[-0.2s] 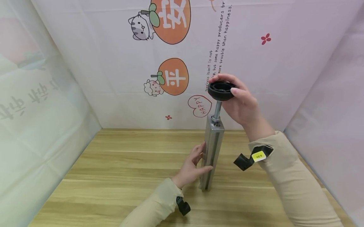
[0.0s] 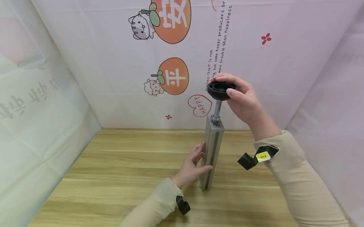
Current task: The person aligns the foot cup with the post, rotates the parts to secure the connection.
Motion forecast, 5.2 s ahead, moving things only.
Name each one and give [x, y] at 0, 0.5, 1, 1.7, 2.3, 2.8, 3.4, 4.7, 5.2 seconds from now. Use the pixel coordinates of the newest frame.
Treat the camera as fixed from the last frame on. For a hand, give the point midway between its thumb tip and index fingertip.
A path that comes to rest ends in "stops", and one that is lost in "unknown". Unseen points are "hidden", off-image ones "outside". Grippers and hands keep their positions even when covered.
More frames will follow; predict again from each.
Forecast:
right hand: [225, 85] [216, 90] [220, 88] [220, 89] [218, 90] [214, 91] [212, 89] [216, 91] [214, 91]

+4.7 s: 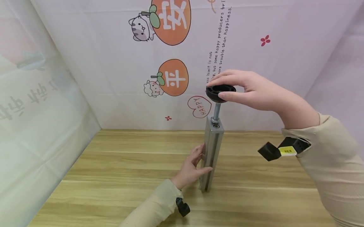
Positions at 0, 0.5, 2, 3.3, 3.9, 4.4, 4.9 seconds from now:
right hand: [216, 92] [214, 93] [230, 84] [230, 89] [233, 89] [232, 88] [229, 89]

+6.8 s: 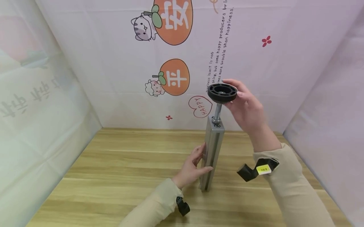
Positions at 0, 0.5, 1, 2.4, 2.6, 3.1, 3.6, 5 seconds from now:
right hand: [232, 86] [231, 83] [230, 86] [218, 89] [216, 89] [230, 85] [231, 85] [227, 88]

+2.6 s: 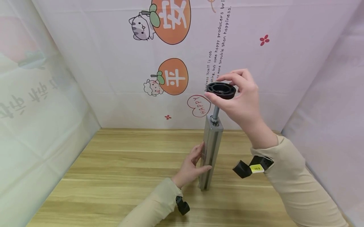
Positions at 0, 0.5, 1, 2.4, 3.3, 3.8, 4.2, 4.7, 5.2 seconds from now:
right hand: [215, 88] [229, 84] [230, 83] [225, 87] [215, 87] [220, 82] [230, 84] stops

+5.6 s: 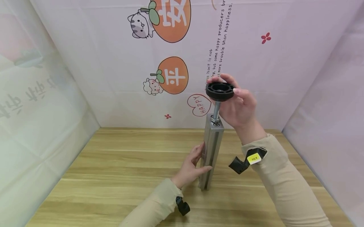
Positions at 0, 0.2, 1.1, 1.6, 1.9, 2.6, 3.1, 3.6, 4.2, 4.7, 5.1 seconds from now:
right hand: [231, 85] [229, 87] [218, 93] [218, 93] [218, 90] [225, 82] [231, 82] [229, 86] [222, 92] [213, 93] [212, 91]

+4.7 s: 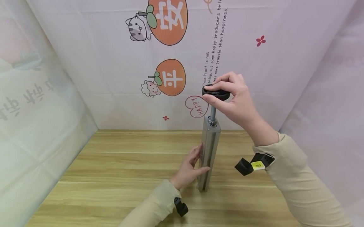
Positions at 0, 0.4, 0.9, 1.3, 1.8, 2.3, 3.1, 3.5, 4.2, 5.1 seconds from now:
right hand: [209, 94] [209, 92] [210, 91] [224, 85] [226, 81] [225, 86] [220, 93] [211, 93] [227, 86] [224, 87]

